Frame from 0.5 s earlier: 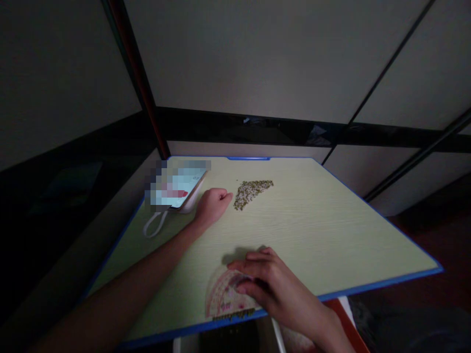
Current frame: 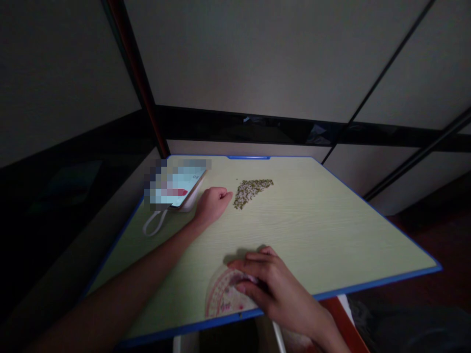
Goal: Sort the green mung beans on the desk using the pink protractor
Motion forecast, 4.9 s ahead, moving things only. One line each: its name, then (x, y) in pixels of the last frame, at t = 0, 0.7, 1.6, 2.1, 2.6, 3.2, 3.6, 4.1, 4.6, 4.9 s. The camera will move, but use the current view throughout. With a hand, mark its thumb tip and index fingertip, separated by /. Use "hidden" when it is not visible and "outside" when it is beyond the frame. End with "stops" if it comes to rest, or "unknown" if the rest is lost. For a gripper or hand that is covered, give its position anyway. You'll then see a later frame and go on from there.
pink transparent protractor: (230, 292) (246, 269) (281, 172) (281, 175) (275, 178) (266, 185) (259, 193) (257, 204) (255, 221) (248, 224)
right hand: (237, 287)/(231, 287) (259, 262)/(250, 249) (285, 173)/(284, 167) (286, 176)/(283, 172) (279, 179)/(275, 175) (269, 185)/(263, 181) (263, 191)/(256, 187) (258, 203)/(251, 201) (259, 222)/(254, 222) (255, 225)/(246, 221)

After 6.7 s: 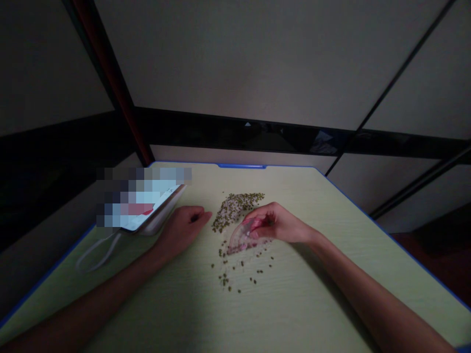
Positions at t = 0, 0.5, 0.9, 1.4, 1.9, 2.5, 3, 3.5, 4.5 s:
pink transparent protractor: (243, 237) (252, 218) (280, 204) (283, 205) (284, 206) (281, 211) (275, 210) (279, 217) (278, 213)
right hand: (249, 240)/(243, 231) (258, 222)/(250, 212) (284, 200)/(282, 194) (289, 203)/(287, 197) (289, 204)/(286, 200) (287, 210)/(282, 204) stops

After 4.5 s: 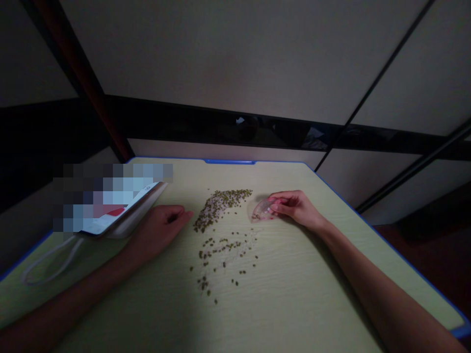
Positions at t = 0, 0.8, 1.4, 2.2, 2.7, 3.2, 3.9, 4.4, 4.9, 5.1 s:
pink transparent protractor: (264, 211) (258, 219) (270, 226) (262, 223) (258, 228) (268, 238) (263, 228) (255, 224) (256, 232) (260, 236)
right hand: (271, 209)/(267, 202) (265, 215)/(259, 209) (275, 222)/(268, 218) (269, 219)/(262, 213) (266, 223)/(258, 218) (271, 232)/(266, 231) (269, 225)/(263, 219) (264, 224)/(256, 216) (263, 226)/(255, 220) (265, 229)/(258, 224)

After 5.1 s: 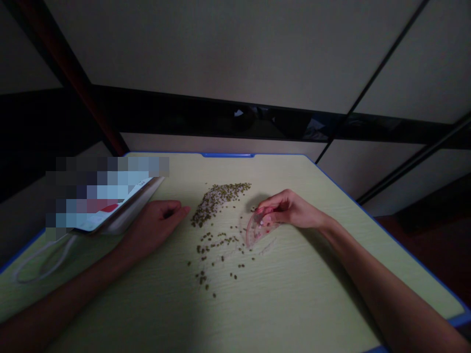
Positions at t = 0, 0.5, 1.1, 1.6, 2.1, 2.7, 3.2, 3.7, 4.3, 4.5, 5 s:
pink transparent protractor: (258, 229) (265, 237) (258, 226) (257, 231) (265, 240) (263, 236) (265, 244) (259, 233) (254, 231) (257, 233) (260, 249)
right hand: (264, 223)/(256, 218) (270, 230)/(262, 228) (264, 221)/(256, 213) (263, 226)/(254, 219) (270, 233)/(260, 226) (268, 230)/(260, 224) (270, 239)/(260, 233) (267, 230)/(259, 222) (262, 228)/(253, 219) (265, 230)/(255, 222) (266, 241)/(256, 235)

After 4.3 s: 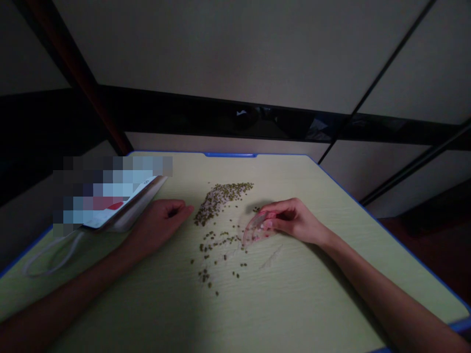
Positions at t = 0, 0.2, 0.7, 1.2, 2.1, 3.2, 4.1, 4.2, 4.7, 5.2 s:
pink transparent protractor: (257, 230) (259, 233) (262, 248) (255, 236) (259, 225) (254, 221) (252, 222) stops
right hand: (265, 228)/(255, 218) (267, 229)/(258, 222) (268, 241)/(258, 235) (263, 234)/(255, 226) (267, 223)/(258, 217) (262, 220)/(254, 213) (260, 223)/(253, 215) stops

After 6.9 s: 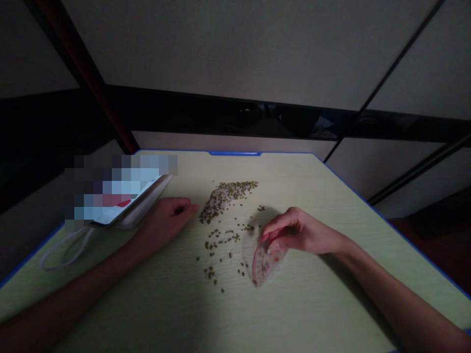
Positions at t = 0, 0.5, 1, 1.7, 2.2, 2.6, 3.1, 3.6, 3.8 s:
pink transparent protractor: (266, 259) (249, 244) (251, 233) (259, 247) (255, 239) (252, 230) (254, 221) (257, 216) (258, 212)
right hand: (270, 253)/(261, 251) (257, 241)/(249, 231) (257, 228)/(250, 221) (265, 241)/(256, 234) (262, 235)/(254, 227) (261, 228)/(254, 222) (262, 222)/(259, 215) (268, 218)/(271, 213) (265, 216)/(271, 209)

